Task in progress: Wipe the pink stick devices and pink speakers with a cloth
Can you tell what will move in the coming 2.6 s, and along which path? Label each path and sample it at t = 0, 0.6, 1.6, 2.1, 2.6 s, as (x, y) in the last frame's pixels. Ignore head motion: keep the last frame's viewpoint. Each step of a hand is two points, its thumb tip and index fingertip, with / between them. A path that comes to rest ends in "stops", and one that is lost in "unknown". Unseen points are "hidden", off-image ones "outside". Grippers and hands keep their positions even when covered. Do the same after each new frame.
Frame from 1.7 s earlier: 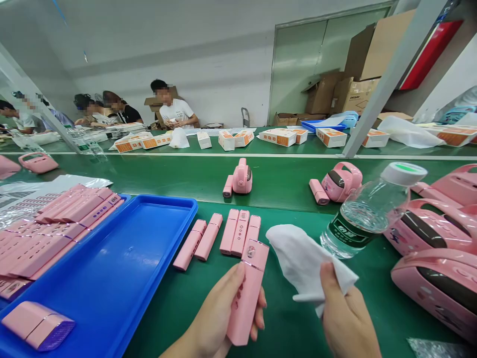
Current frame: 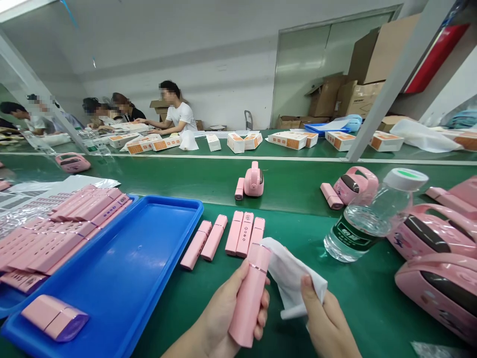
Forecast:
white cloth: (294, 276) (277, 314) hidden hidden (297, 246)
pink stick device: (250, 294) (249, 280) (265, 261) (265, 261) hidden
pink stick device: (54, 317) (54, 317) (35, 335) (82, 279) (239, 256)
left hand: (247, 259)/(268, 283) (245, 264)/(254, 272) (7, 330)/(69, 291) (87, 292)/(93, 290) (245, 261)/(252, 249)
right hand: (297, 275)/(280, 259) (271, 309)/(269, 326) unknown

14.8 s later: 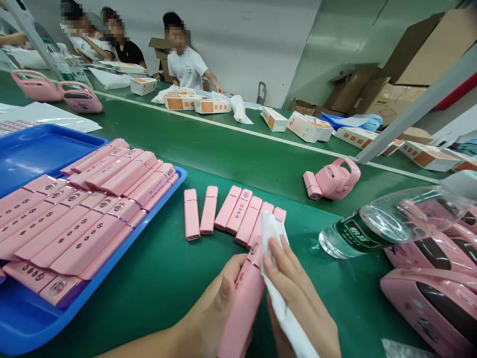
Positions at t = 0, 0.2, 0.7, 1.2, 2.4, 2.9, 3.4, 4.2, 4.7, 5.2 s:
white cloth: (280, 283) (293, 271) (294, 289) (313, 299) hidden (305, 276) (223, 286) (250, 284) (278, 276) (301, 269)
pink stick device: (243, 303) (249, 303) (247, 309) (260, 335) (226, 299) (237, 281) (237, 251) (226, 280) (225, 278) (233, 297)
left hand: (228, 268)/(268, 264) (233, 262)/(269, 278) (241, 264)/(269, 280) (252, 285)/(293, 313) (229, 235)/(261, 282) (234, 237)/(261, 261) (229, 230)/(244, 276) (228, 234)/(246, 265) (219, 226)/(253, 258) (231, 240)/(259, 277)
right hand: (275, 289)/(265, 258) (284, 270)/(278, 243) (280, 286)/(270, 256) (292, 299)/(298, 311) unknown

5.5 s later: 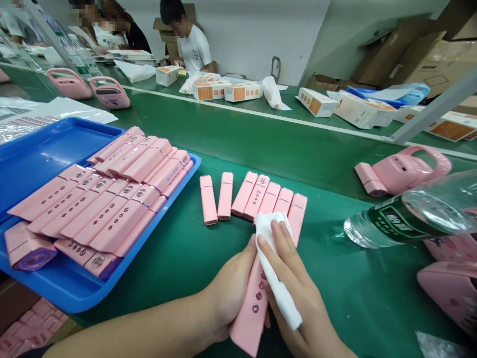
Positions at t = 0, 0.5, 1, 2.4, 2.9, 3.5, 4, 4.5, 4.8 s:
white cloth: (276, 261) (333, 281) hidden hidden hidden (293, 260) (291, 240) (336, 248) (314, 246)
pink stick device: (255, 296) (251, 303) (249, 305) (206, 190) stops
pink stick device: hidden hidden hidden hidden (136, 165) (257, 204) (274, 259) (273, 236) (277, 259)
left hand: (257, 234)/(285, 277) (258, 240)/(298, 299) (255, 239)/(279, 297) (216, 189)/(213, 178) (151, 161)/(144, 155) (265, 201)/(261, 202) (260, 203)/(299, 232) (245, 196)/(287, 231) (263, 210)/(309, 246)
right hand: (266, 284)/(262, 242) (341, 259)/(310, 267) unknown

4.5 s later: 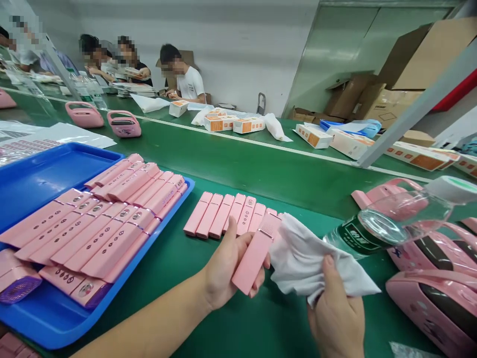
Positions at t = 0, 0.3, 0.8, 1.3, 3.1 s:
white cloth: (313, 263) (290, 259) (318, 265) (268, 274) hidden
pink stick device: (256, 253) (261, 274) (266, 274) (246, 282) (252, 262)
left hand: (233, 217)/(269, 248) (248, 229)/(288, 261) (268, 242)/(284, 287) (247, 224)/(276, 271) (250, 233)/(273, 253)
right hand: (323, 257)/(320, 247) (274, 287)/(265, 262) (316, 258)/(312, 240) (266, 291)/(255, 276) unknown

